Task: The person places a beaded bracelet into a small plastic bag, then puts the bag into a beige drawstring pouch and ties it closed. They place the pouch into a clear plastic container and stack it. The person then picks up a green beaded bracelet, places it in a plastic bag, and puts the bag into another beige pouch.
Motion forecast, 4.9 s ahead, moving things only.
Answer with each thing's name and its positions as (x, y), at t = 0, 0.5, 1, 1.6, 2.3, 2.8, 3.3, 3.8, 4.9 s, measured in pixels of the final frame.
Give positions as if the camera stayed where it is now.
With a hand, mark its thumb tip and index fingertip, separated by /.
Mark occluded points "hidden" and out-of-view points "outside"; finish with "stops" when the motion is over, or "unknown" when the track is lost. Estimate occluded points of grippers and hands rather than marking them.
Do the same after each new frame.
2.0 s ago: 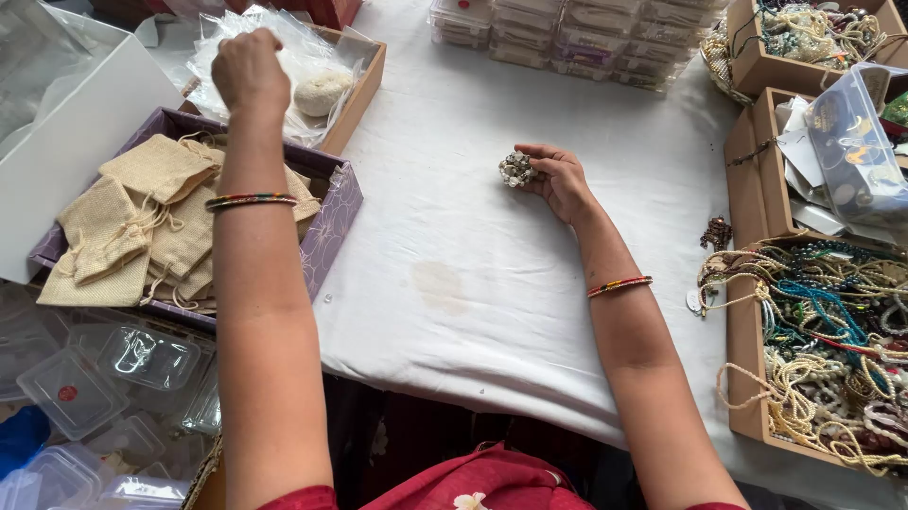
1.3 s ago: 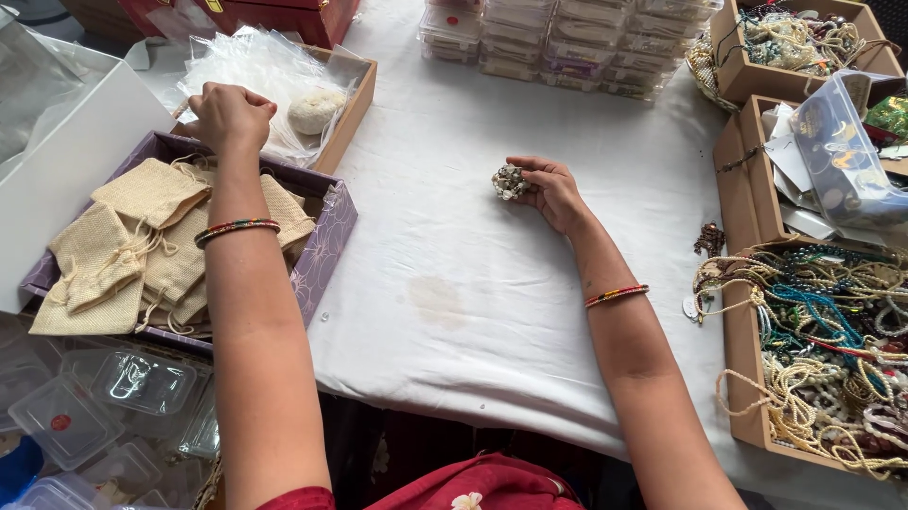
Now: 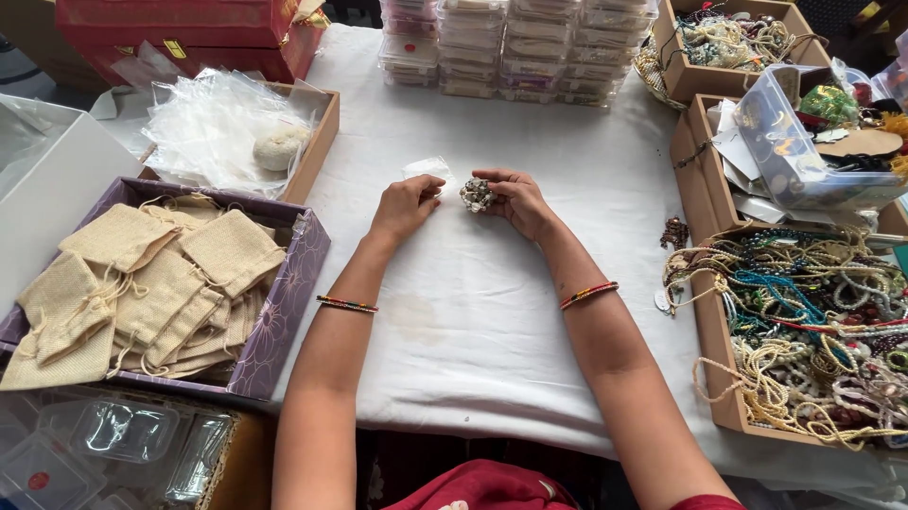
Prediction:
beaded bracelet: (477, 195) (474, 174) (466, 177) (441, 195) (452, 197) (451, 199) (453, 198) (497, 165) (505, 166)
larger clear plastic bag: hidden hidden hidden hidden hidden hidden hidden (412, 170) (449, 199)
round pale stone: (279, 146) (279, 146) (279, 146) (279, 146) (279, 146) (256, 154) (266, 142) stops
left hand: (439, 203)/(443, 180) (438, 202)/(446, 196) (442, 203)/(445, 198) (438, 205)/(435, 182) (328, 168)/(309, 143) (306, 138)/(273, 118) (330, 53)/(315, 13) (456, 223)/(454, 174) (425, 252)/(438, 214)
right hand: (489, 180)/(472, 173) (493, 169)/(481, 148) (486, 174)/(477, 151) (457, 194)/(443, 179) (469, 186)/(455, 177) (469, 189)/(454, 179) (469, 188)/(455, 178) (518, 166)/(512, 148) (524, 169)/(519, 150)

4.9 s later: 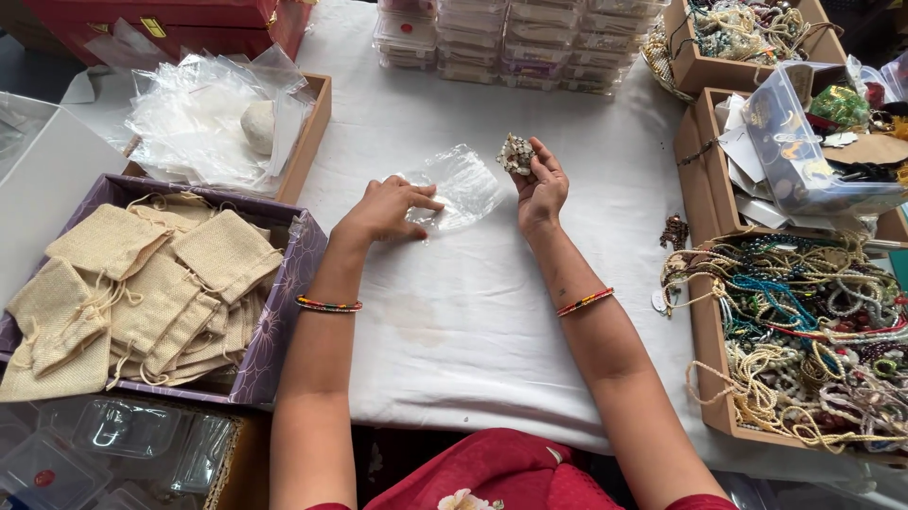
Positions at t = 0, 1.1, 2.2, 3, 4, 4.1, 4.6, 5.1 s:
beaded bracelet: (516, 154) (527, 162) (508, 170) (492, 178) (486, 187) (483, 187) (480, 184) (487, 174)
larger clear plastic bag: (457, 188) (463, 171) (455, 167) (434, 148) (445, 162) (450, 160) (463, 152) (465, 155)
left hand: (431, 245)/(444, 203) (462, 190)/(455, 169) (485, 214)/(470, 202) (448, 177)/(456, 180) (473, 207)/(485, 162) (473, 203)/(486, 161) (463, 185)/(483, 167) (457, 159)/(422, 127)
right hand: (538, 158)/(532, 137) (549, 164)/(542, 145) (529, 168)/(521, 150) (512, 172)/(500, 154) (479, 188)/(493, 177) (475, 192)/(489, 173) (471, 223)/(478, 204) (492, 153)/(491, 157)

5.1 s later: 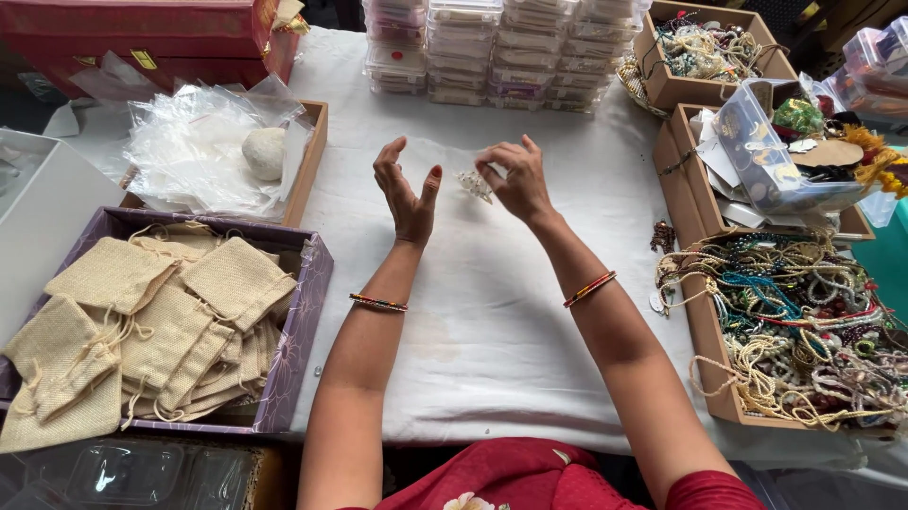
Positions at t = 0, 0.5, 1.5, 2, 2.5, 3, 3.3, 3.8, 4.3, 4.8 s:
beaded bracelet: (474, 184) (477, 193) (465, 223) (460, 217) (485, 221) (489, 224) (471, 214) (474, 224) (464, 206) (496, 215)
larger clear plastic bag: (451, 167) (478, 159) (493, 195) (485, 194) (496, 196) (512, 190) (496, 180) (499, 203) (490, 190) (512, 200)
left hand: (445, 171)/(410, 141) (456, 194)/(452, 159) (462, 187)/(471, 189) (440, 171)/(447, 175) (469, 208)/(462, 166) (482, 209)/(478, 202) (466, 191)/(461, 186) (467, 203)/(474, 202) (448, 197)/(461, 192) (493, 237)/(482, 197)
right hand: (477, 164)/(476, 168) (491, 129)/(491, 129) (520, 199)/(517, 197) (518, 196)/(515, 189) (534, 186)/(525, 193) (570, 163)/(547, 164) (527, 196)/(528, 194) (529, 208)/(527, 193) (536, 206)/(532, 187) (539, 186)/(549, 196)

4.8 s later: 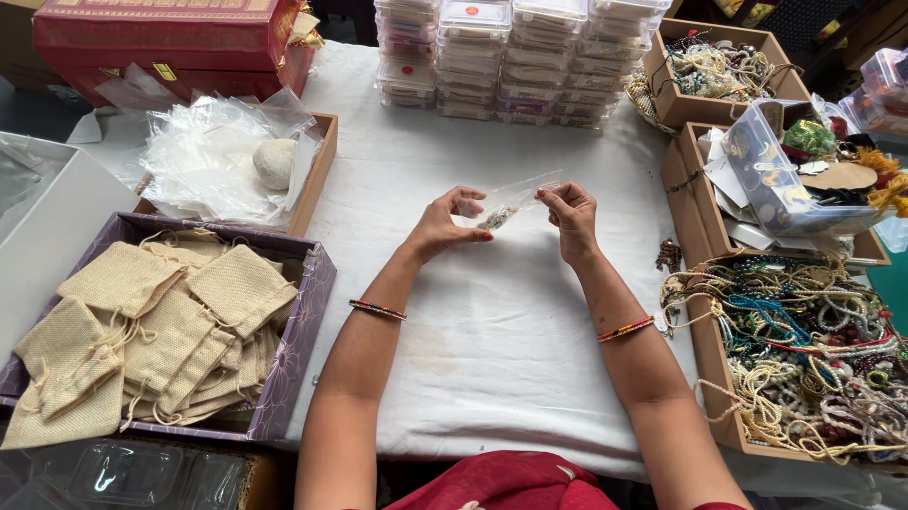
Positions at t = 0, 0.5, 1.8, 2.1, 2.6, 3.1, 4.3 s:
beaded bracelet: (498, 217) (508, 228) (515, 239) (509, 239) (505, 241) (481, 227) (497, 233)
larger clear plastic bag: (514, 203) (519, 213) (520, 213) (518, 209) (508, 230) (483, 224) (497, 230)
left hand: (494, 238)/(484, 198) (528, 268)/(507, 185) (513, 245)/(515, 225) (513, 247)/(511, 231) (512, 236)/(509, 221) (486, 213)/(488, 197) (497, 225)/(489, 218)
right hand: (540, 189)/(550, 199) (540, 190)/(549, 203) (525, 203)/(526, 208) (518, 207)/(516, 206) (511, 218)/(504, 205) (488, 248)/(486, 216) (506, 214)/(501, 216)

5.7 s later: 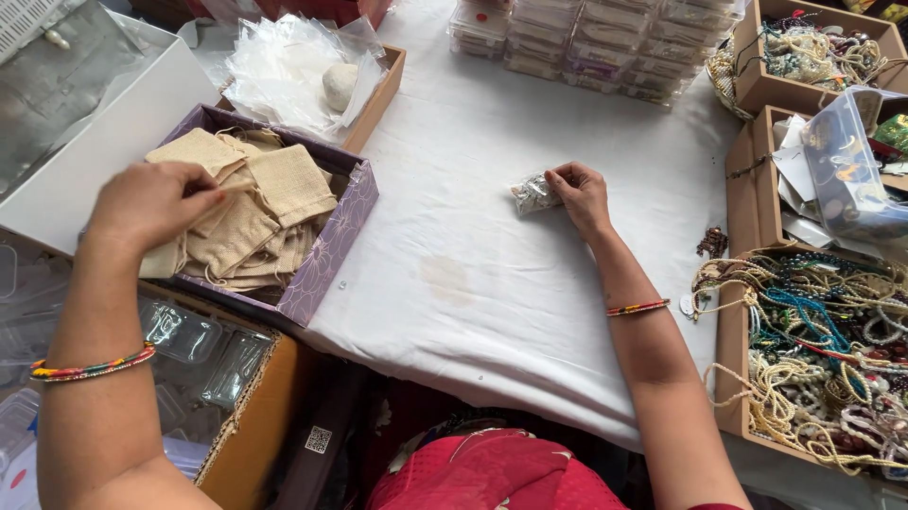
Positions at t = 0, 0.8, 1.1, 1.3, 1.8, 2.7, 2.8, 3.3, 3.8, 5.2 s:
beaded bracelet: (533, 194) (543, 188) (567, 154) (551, 146) (531, 171) (515, 189) (514, 187) (517, 196) (508, 189) hidden
larger clear plastic bag: (535, 194) (544, 188) (568, 154) (552, 146) (532, 172) (515, 189) (514, 187) (517, 196) (508, 189) hidden
beige drawstring pouch: (191, 159) (496, 143) (500, 141) (495, 136) (496, 132) (498, 140) (497, 142) (515, 147) (517, 149) (525, 153)
left hand: (225, 200)/(208, 200) (525, 174)/(518, 169) (511, 168)/(512, 162) (514, 157)/(511, 155) (506, 159)/(508, 156) (506, 179)/(518, 171) (494, 180)/(498, 156) (501, 176)/(505, 168) (499, 174)/(503, 169) (501, 174)/(506, 153)
right hand: (546, 173)/(547, 177) (557, 162)/(557, 170) (598, 146)/(593, 155) (577, 152)/(580, 152) (548, 161)/(551, 167) (526, 182)/(544, 163) (525, 182)/(542, 151) (539, 182)/(545, 171) (520, 190)/(528, 166) (531, 188)/(534, 185)

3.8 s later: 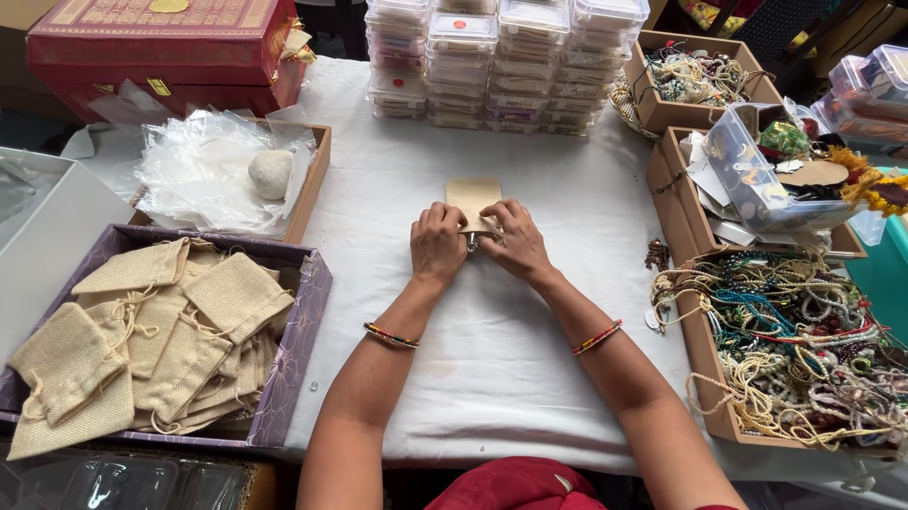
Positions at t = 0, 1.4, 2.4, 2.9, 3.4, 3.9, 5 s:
beige drawstring pouch: (474, 204) (483, 208) (481, 206) (496, 201) (473, 223) (472, 199) (481, 200)
left hand: (459, 228)/(462, 223) (462, 228)/(463, 208) (472, 246)/(475, 226) (478, 243)/(476, 213) (463, 239)/(467, 223) (464, 233)/(461, 226) (468, 226)/(467, 219)
right hand: (483, 239)/(486, 216) (494, 237)/(496, 233) (480, 239)/(480, 216) (418, 223)/(383, 159) (462, 227)/(451, 155) (476, 227)/(487, 218) (502, 226)/(502, 208)

